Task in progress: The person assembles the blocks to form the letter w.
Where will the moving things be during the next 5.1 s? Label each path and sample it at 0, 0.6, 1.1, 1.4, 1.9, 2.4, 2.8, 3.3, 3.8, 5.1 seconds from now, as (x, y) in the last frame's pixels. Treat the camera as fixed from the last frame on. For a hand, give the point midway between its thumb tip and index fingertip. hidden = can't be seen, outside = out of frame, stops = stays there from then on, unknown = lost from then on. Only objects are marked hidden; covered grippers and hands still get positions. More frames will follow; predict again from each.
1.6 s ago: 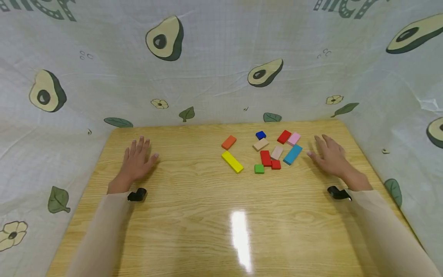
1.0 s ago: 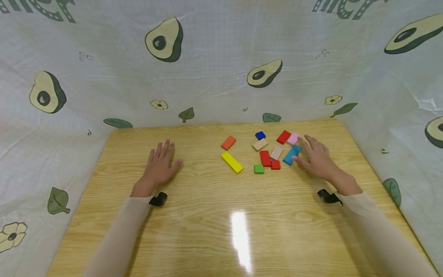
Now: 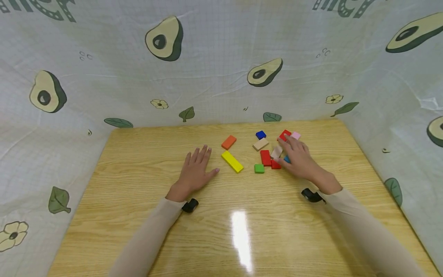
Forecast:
long yellow block: (233, 162) (233, 162) (233, 162) (233, 162) (233, 162) (233, 162) (231, 163) (219, 165) (200, 168) (182, 176)
left hand: (215, 160) (226, 162) (233, 163) (235, 164) (236, 164) (236, 164) (234, 165) (221, 167) (202, 171) (182, 178)
right hand: (280, 149) (272, 149) (268, 149) (266, 149) (263, 148) stops

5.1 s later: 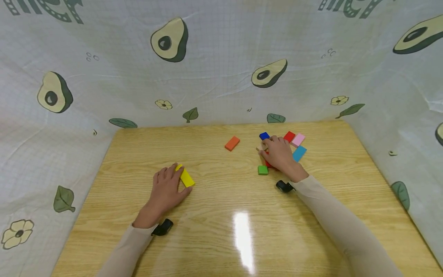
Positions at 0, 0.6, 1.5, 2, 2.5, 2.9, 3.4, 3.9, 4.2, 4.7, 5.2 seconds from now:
natural wood rectangular block: (262, 147) (261, 147) (252, 147) (238, 149) (226, 154) (216, 156) (205, 157) (192, 159) (186, 158) (181, 158) (180, 158)
right hand: (264, 148) (263, 149) (252, 148) (239, 151) (226, 155) (216, 156) (204, 157) (190, 158) (183, 158) (179, 157) (177, 157)

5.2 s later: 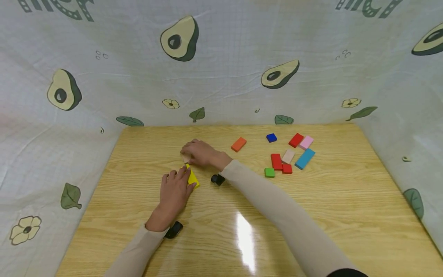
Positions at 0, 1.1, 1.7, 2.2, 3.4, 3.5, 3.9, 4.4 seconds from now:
left hand: (193, 179) (192, 179) (193, 179) (193, 179) (187, 171) stops
right hand: (183, 157) (180, 156) (180, 158) (195, 156) (252, 164) (256, 164) (272, 164) (282, 165)

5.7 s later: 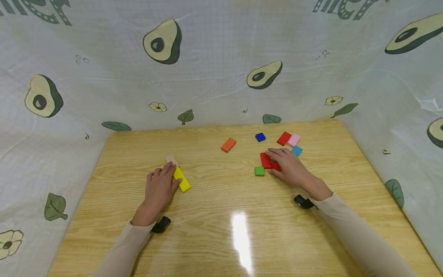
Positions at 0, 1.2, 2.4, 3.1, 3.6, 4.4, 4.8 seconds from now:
small green square block: (260, 171) (260, 171) (258, 172) (240, 179) (229, 182) (218, 186) (213, 185)
right hand: (270, 163) (267, 162) (260, 176) (243, 182) (229, 185) (217, 189) (211, 187)

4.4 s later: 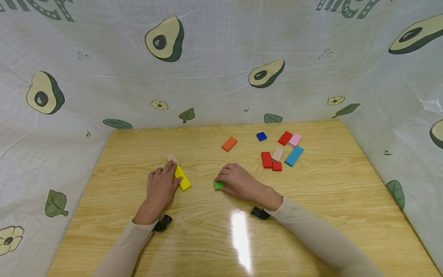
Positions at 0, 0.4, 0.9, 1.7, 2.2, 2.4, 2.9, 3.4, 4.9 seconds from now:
small green square block: (219, 185) (214, 184) (205, 186) (199, 187) stops
right hand: (218, 188) (212, 186) (203, 188) (197, 190) (196, 190) (195, 190) (195, 191) (200, 186) (236, 148)

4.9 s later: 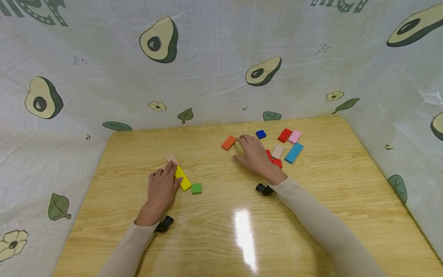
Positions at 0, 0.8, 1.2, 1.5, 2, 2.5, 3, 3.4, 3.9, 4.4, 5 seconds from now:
orange rectangular block: (229, 142) (228, 143) (227, 143) (227, 144) (221, 153) (212, 167) (208, 173) stops
right hand: (235, 147) (227, 144) (228, 143) (228, 144) (223, 154) (213, 168) (208, 174) (206, 177) (205, 178) (208, 176) (230, 168)

